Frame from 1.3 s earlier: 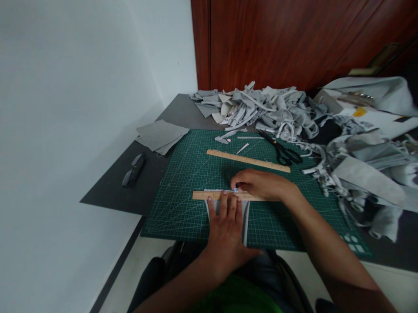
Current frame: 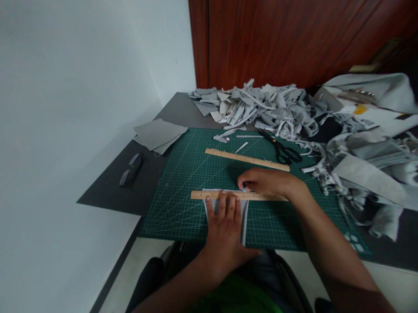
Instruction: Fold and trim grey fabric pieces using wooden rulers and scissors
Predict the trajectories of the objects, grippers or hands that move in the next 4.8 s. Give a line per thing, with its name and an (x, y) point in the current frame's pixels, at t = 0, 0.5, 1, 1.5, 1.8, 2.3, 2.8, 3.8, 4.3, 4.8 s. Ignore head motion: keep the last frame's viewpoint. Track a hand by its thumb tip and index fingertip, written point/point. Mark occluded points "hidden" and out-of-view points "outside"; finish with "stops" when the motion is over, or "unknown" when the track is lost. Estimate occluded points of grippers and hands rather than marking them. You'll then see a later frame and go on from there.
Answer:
grey triangular fabric piece: (244, 221) (244, 221) (244, 221) (244, 221) (244, 221) (247, 223) (243, 228) (243, 194) (243, 194) (245, 186)
wooden ruler: (241, 197) (241, 197) (241, 197) (241, 197) (246, 200) (243, 196) (245, 185) (243, 157) stops
wooden ruler: (247, 159) (247, 159) (247, 159) (247, 159) (247, 159) (247, 159) (247, 159) (253, 146) (256, 154) (256, 154)
light blue tailor's chalk: (246, 189) (232, 187) (246, 188) (251, 173) (245, 172) (251, 166) (259, 159) stops
left hand: (264, 253)/(240, 199) (265, 253)/(240, 199) (264, 253)/(240, 199) (262, 245)/(242, 200) (260, 244)/(243, 202) (267, 258)/(246, 204) (272, 237)/(249, 190) (245, 188)/(249, 177) (245, 188)/(249, 176) (242, 175)/(239, 171)
right hand: (248, 189)/(243, 192) (233, 187)/(229, 193) (247, 188)/(242, 193) (251, 171)/(245, 174) (246, 169)/(240, 171) (238, 198)/(237, 188) (251, 191)/(247, 184) (261, 150)/(259, 152) (277, 147)/(274, 144) (282, 156)/(281, 144)

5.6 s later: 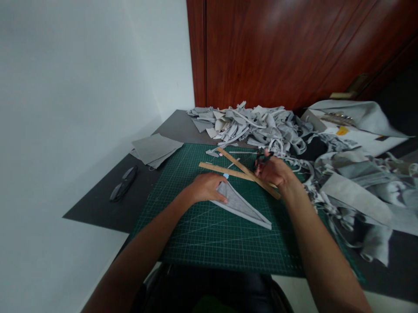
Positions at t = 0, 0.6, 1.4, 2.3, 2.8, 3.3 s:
grey triangular fabric piece: (236, 203) (235, 201) (226, 223) (233, 222) stops
black scissors: (252, 159) (231, 158) (204, 191) (226, 265) outside outside
left hand: (225, 203)/(226, 186) (232, 210)/(224, 190) (224, 249)/(221, 241) (218, 258)/(227, 247) (215, 265)/(224, 258) (213, 258)/(226, 260)

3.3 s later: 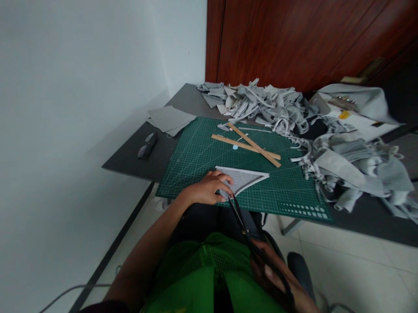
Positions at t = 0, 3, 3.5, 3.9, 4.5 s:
black scissors: (248, 237) (239, 244) (240, 246) (240, 245) (238, 242)
right hand: (266, 267)/(251, 243) (245, 273)/(235, 253) (250, 276)/(241, 257) (248, 271)/(239, 255) (242, 268)/(234, 249)

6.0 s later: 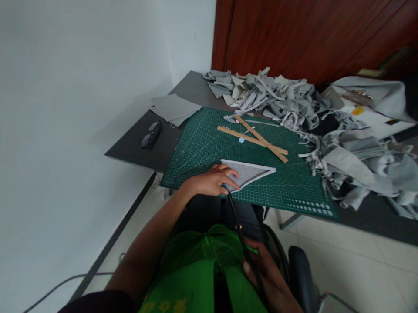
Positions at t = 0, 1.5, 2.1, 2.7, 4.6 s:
black scissors: (242, 236) (239, 234) (239, 229) (239, 226) hidden
left hand: (226, 194)/(238, 193) (226, 194)/(239, 193) (226, 194)/(239, 193) (227, 196)/(241, 173) (222, 195)/(227, 193)
right hand: (246, 260)/(238, 244) (243, 259)/(236, 243) (241, 246)/(235, 234) (243, 244)/(238, 232) unknown

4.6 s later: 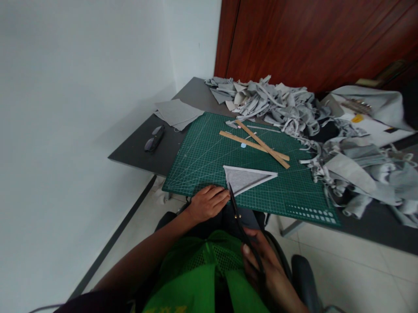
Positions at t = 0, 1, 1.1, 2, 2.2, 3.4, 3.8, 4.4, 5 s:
left hand: (225, 201)/(229, 198) (222, 197)/(229, 191) (222, 196)/(229, 191) (223, 197)/(229, 192) (223, 197)/(229, 192) (225, 200)/(230, 195) (226, 202)/(230, 197) (231, 199)/(230, 188) (230, 201)/(231, 190)

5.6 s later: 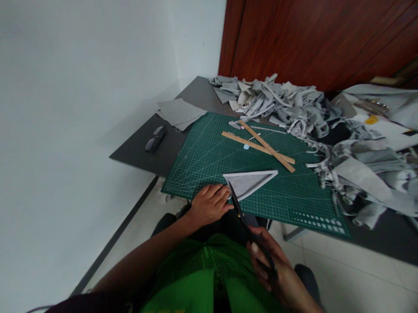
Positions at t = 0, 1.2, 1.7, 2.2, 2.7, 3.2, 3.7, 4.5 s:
black scissors: (245, 226) (245, 224) (245, 224) (247, 223) (245, 219) (242, 217) (243, 218) (248, 220)
left hand: (231, 206)/(231, 193) (227, 173)/(231, 174) (228, 174)/(231, 175) (227, 173)/(231, 175) (228, 172)/(231, 174) (228, 171)/(231, 173) (226, 169)/(232, 171) (223, 171)/(235, 176)
right hand: (252, 242)/(247, 232) (254, 240)/(248, 231) (253, 241)/(247, 231) (257, 239)/(250, 232) (254, 233)/(247, 225) (250, 232)/(246, 224) (251, 232)/(245, 224) (261, 236)/(251, 229)

